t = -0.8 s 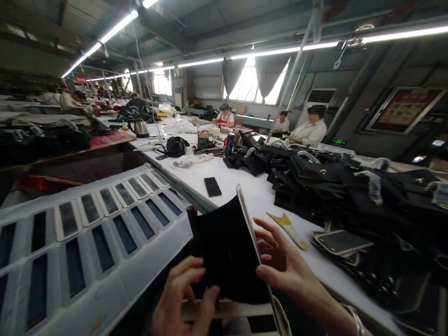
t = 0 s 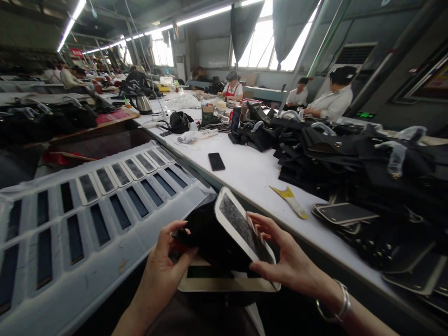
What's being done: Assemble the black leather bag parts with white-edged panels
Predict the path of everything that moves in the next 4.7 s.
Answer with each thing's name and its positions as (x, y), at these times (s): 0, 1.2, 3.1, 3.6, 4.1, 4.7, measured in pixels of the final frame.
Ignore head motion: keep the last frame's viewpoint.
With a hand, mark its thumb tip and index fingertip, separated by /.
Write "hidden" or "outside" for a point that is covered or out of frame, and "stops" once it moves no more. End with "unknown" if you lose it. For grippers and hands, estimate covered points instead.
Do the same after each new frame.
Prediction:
black leather bag body: (209, 238) (198, 242) (197, 310) (195, 310) (199, 305) (196, 309)
white-edged base panel: (245, 233) (239, 241) (220, 274) (221, 275) (223, 271) (228, 271)
left hand: (192, 246)/(183, 225) (188, 250)/(180, 243) (172, 261)/(191, 256) unknown
right hand: (254, 263)/(247, 216) (243, 264)/(238, 222) (244, 287)/(211, 260) (228, 288)/(212, 264) (221, 264)/(201, 255) (207, 274)/(186, 268)

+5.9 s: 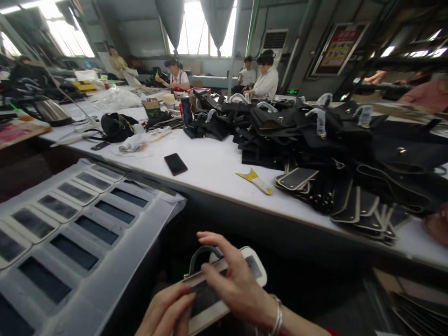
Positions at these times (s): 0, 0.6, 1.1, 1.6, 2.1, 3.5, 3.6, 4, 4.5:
black leather bag body: (221, 322) (234, 252) (250, 296) (256, 292) (244, 249) (248, 306) stops
white-edged base panel: (217, 287) (218, 273) (219, 273) (225, 272) (219, 275) (217, 282) stops
right hand: (209, 265)/(201, 239) (242, 247)/(230, 258) (246, 248)/(233, 251) unknown

